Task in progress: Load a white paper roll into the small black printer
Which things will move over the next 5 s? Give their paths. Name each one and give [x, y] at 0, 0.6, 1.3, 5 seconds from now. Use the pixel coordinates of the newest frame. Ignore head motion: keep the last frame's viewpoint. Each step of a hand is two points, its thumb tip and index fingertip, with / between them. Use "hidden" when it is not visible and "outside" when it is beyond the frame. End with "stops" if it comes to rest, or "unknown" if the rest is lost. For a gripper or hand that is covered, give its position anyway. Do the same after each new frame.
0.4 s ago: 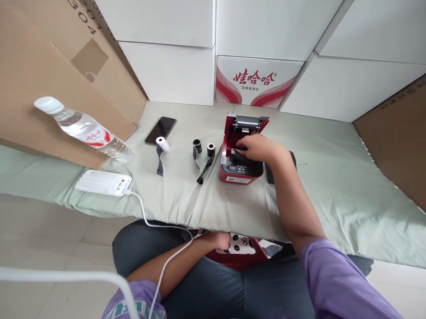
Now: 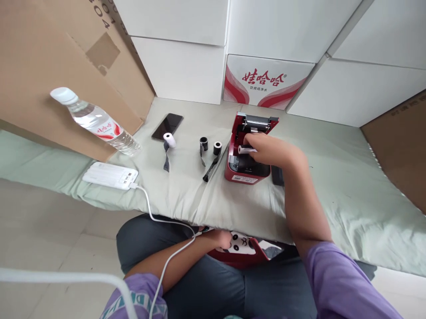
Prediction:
thin paper roll with black strip: [246, 151] [185, 135] [181, 155] [181, 155]
right hand: [254, 153]/[247, 151] [178, 141]/[177, 138] [171, 138]/[161, 138] [248, 170]/[250, 147]

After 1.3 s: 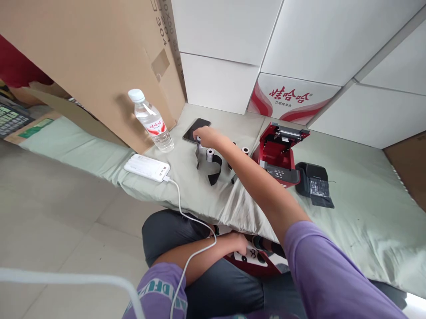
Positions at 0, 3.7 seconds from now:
right hand: [205, 140]/[194, 139] [276, 177]/[280, 155]

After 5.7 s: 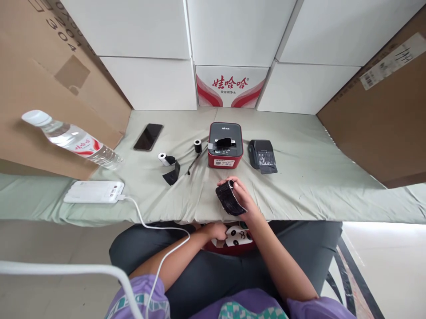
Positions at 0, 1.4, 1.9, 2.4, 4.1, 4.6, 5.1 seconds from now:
black paper roll: [228, 194] [183, 153] stops
right hand: [233, 182]/[229, 182] [186, 151]/[179, 149] [188, 151]/[180, 148] [203, 121]/[189, 108] [210, 145]/[205, 149] [233, 126]/[224, 128] [228, 140]/[224, 139]

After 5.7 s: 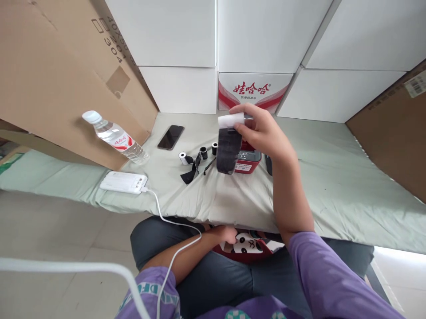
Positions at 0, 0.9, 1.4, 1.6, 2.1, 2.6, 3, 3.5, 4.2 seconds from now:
white paper roll: [231, 121] [186, 150] [170, 162] stops
small black printer: [268, 164] [268, 164] [268, 164] [268, 164] [283, 163] stops
left hand: [235, 245]/[236, 242] [236, 247]/[239, 238] [243, 253]/[239, 251] [282, 243]/[283, 249] [265, 173]/[272, 164] [265, 174]/[272, 163] stops
right hand: [235, 127]/[229, 119] [155, 164]/[150, 161] [306, 150]/[305, 148] [297, 149]/[293, 146] [298, 149]/[295, 143] unknown

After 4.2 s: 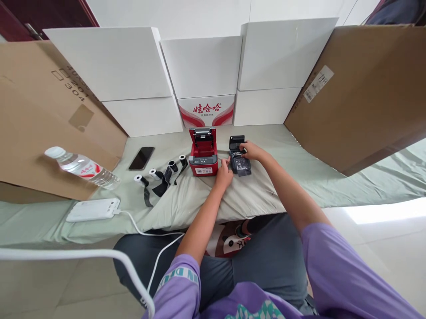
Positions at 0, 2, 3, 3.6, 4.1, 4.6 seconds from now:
white paper roll: [141, 180] hidden [243, 142] [245, 146] [254, 142] [254, 143]
thin dark printed paper roll: [241, 152] [137, 195] [129, 187] stops
right hand: [242, 157]/[240, 152] [124, 188]/[122, 184] [236, 145]/[237, 136] [242, 149]/[244, 143] [253, 144]/[256, 139] [255, 143]/[257, 140]

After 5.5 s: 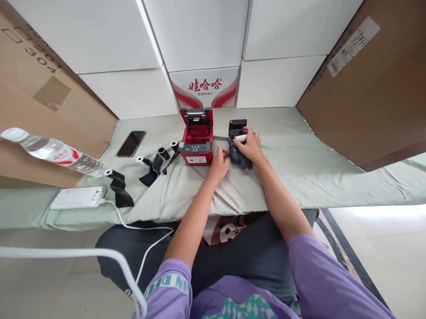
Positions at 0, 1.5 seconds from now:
right hand: [234, 140]/[241, 130] [244, 137]/[242, 129]

